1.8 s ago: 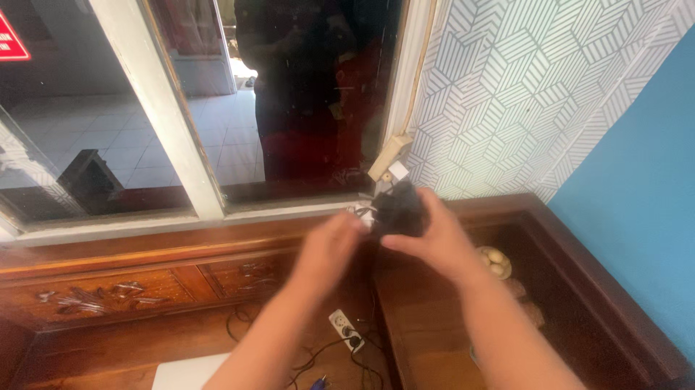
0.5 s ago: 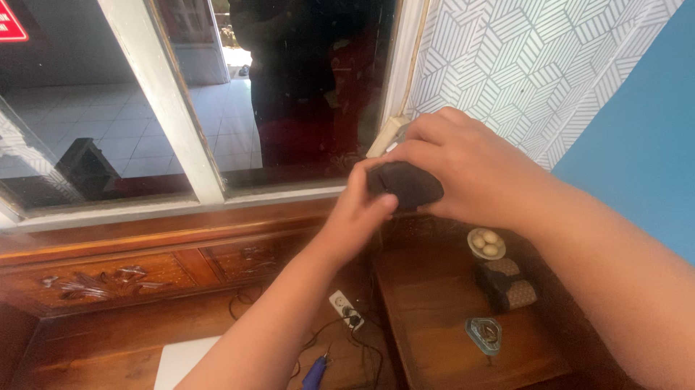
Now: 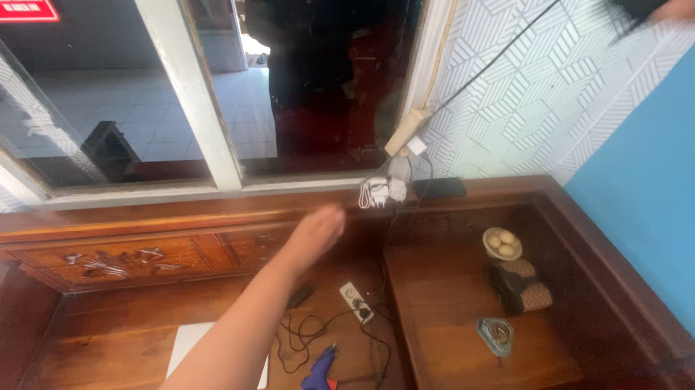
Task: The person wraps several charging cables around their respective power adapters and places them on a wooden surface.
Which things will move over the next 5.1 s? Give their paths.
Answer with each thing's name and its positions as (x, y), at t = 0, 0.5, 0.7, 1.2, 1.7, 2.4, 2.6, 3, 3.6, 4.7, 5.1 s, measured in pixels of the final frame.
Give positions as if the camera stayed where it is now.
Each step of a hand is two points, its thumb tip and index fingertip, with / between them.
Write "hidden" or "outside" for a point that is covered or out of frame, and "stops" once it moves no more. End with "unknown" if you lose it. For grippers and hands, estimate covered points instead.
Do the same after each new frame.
black power adapter with cable: (635, 11) (537, 76) (503, 98) (427, 149) (362, 157) (352, 189) (347, 191) (374, 208) (371, 206) (372, 214) (350, 202)
left hand: (341, 218)/(339, 231) (281, 330)/(275, 325) (296, 311)/(288, 297) (448, 206)/(414, 97) (343, 149)/(365, 148) (352, 179)/(346, 167) (352, 180)/(338, 168) (374, 198)/(376, 184) (384, 226)/(372, 185) (397, 236)/(386, 199) (368, 206)/(348, 188)

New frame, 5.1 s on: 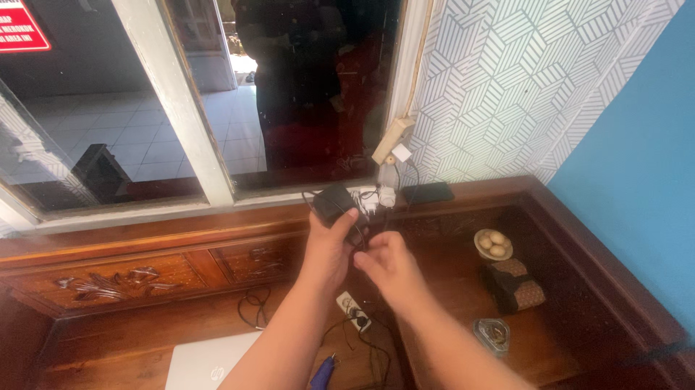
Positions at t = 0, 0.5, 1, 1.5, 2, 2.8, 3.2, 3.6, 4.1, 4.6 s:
black power adapter with cable: (337, 208) (342, 221) (377, 277) (384, 290) (368, 270) (358, 267) (357, 246) (372, 278) (341, 248) (348, 246)
left hand: (354, 211)/(335, 195) (356, 222)/(346, 215) (362, 289)/(371, 248) (367, 296)/(393, 273) (367, 292)/(370, 256) (356, 254)/(360, 244) (350, 241)/(356, 225) (376, 283)/(360, 257) (347, 238)/(347, 231) (346, 235)/(348, 229)
right hand: (360, 252)/(374, 238) (363, 234)/(361, 205) (377, 264)/(359, 259) (379, 269)/(366, 266) (383, 256)/(363, 245) (360, 253)/(363, 253) (393, 263)/(392, 260) (365, 244)/(371, 235) (358, 238)/(352, 232) (375, 260)/(373, 258)

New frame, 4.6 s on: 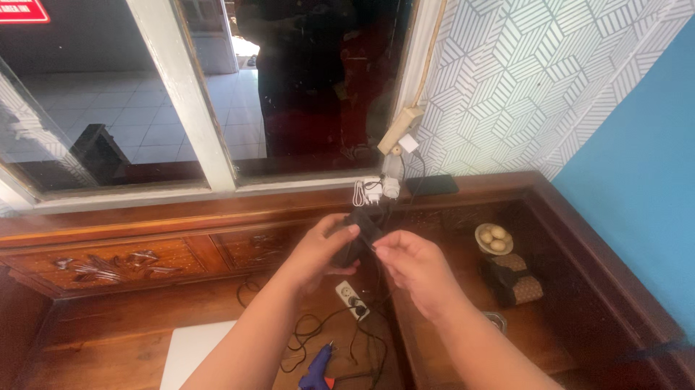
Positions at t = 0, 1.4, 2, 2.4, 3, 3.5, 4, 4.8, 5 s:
black power adapter with cable: (354, 238) (337, 239) (359, 239) (369, 271) (361, 202) (370, 214) (379, 211) (390, 210) (390, 212)
left hand: (353, 227)/(354, 221) (351, 245)/(331, 220) (343, 220)/(359, 225) (382, 259)/(362, 232) (346, 184)/(361, 191) (375, 189)/(369, 201) (364, 197)/(380, 198) (387, 210)/(382, 186) (389, 207)/(385, 191)
right hand: (382, 253)/(379, 251) (349, 224)/(359, 221) (385, 261)/(376, 260) (381, 220)/(387, 220) (396, 249)/(389, 249) (391, 190)/(397, 189) (411, 219)/(409, 221) (415, 202)/(410, 190) (406, 208)/(409, 194)

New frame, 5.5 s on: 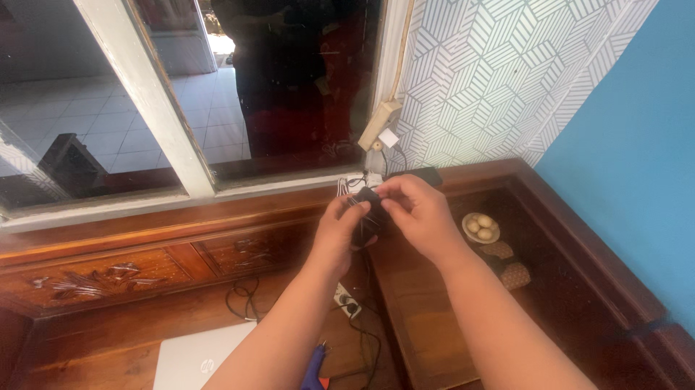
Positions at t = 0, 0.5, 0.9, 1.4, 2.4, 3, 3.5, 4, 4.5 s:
black power adapter with cable: (367, 214) (359, 202) (365, 200) (371, 210) (372, 224) (371, 222) (346, 210) (322, 188) (324, 188)
left hand: (364, 204)/(363, 195) (358, 201)/(345, 185) (368, 203)/(356, 184) (365, 202)/(366, 191) (360, 212)/(368, 213) (359, 224)/(359, 221) (347, 213)/(331, 205) (333, 197)/(312, 188) (336, 196)/(312, 186)
right hand: (387, 205)/(383, 191) (399, 200)/(394, 188) (402, 185)/(397, 173) (396, 190)/(392, 177) (413, 185)/(412, 182) (371, 242)/(378, 222) (361, 214)/(355, 210) (381, 257)/(377, 262) (385, 281)/(381, 287)

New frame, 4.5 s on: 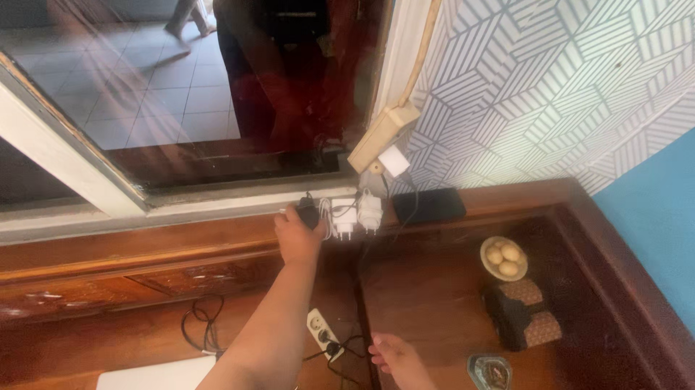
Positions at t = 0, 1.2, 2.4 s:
left hand: (324, 223)/(292, 207) (308, 212)/(291, 205) (278, 237)/(260, 224)
right hand: (380, 339)/(375, 338) (386, 353)/(383, 354) (385, 369)/(383, 369)

